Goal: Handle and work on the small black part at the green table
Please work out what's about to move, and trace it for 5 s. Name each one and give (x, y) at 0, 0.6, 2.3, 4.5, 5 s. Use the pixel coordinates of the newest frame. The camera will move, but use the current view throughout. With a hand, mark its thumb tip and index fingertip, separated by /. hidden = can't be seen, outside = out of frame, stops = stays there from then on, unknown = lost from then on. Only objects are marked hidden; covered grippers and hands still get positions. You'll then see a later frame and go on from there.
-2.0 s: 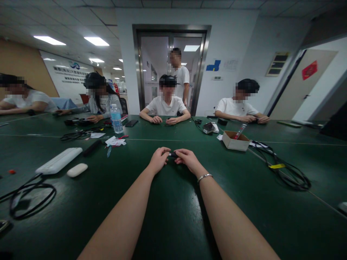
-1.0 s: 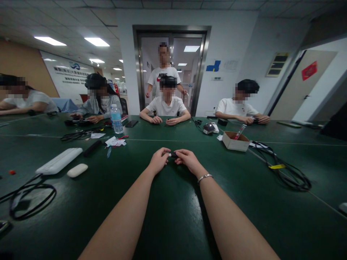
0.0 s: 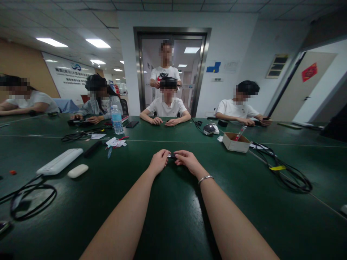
left hand: (168, 152)/(171, 154) (168, 154)/(170, 153) (176, 160)/(176, 159) (173, 157)/(173, 155) (173, 157)/(174, 155)
right hand: (175, 156)/(174, 153) (175, 156)/(174, 153) (172, 164)/(172, 162) unknown

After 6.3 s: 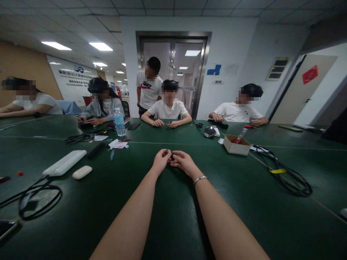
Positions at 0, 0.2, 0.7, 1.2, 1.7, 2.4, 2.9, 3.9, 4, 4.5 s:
left hand: (172, 152)/(170, 152) (170, 153)/(170, 152) (170, 153)/(169, 156) (168, 151)/(168, 160) (167, 151)/(168, 162) (166, 150)/(167, 161) (167, 150)/(168, 160) (166, 150)/(166, 162) (167, 150)/(167, 162) (167, 152)/(167, 155)

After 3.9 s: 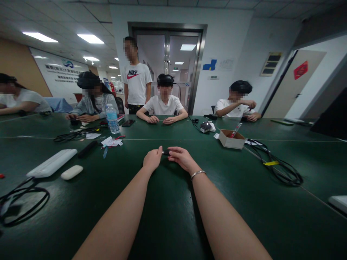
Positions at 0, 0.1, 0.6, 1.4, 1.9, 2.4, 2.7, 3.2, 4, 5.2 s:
left hand: (162, 146)/(162, 158) (162, 146)/(162, 158) (162, 148)/(163, 151) (161, 148)/(164, 148) stops

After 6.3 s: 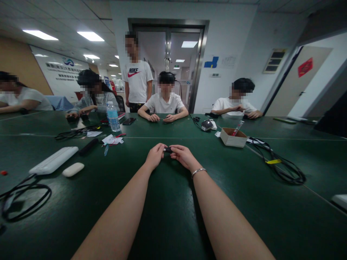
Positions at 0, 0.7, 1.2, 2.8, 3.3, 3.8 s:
small black part: (168, 149) (167, 149) (168, 151) (229, 173) (170, 150) (169, 150)
right hand: (170, 149)/(170, 147) (170, 149)/(170, 147) (168, 153)/(168, 149) (223, 176)/(218, 171) (164, 154)/(164, 150) (165, 155)/(165, 151)

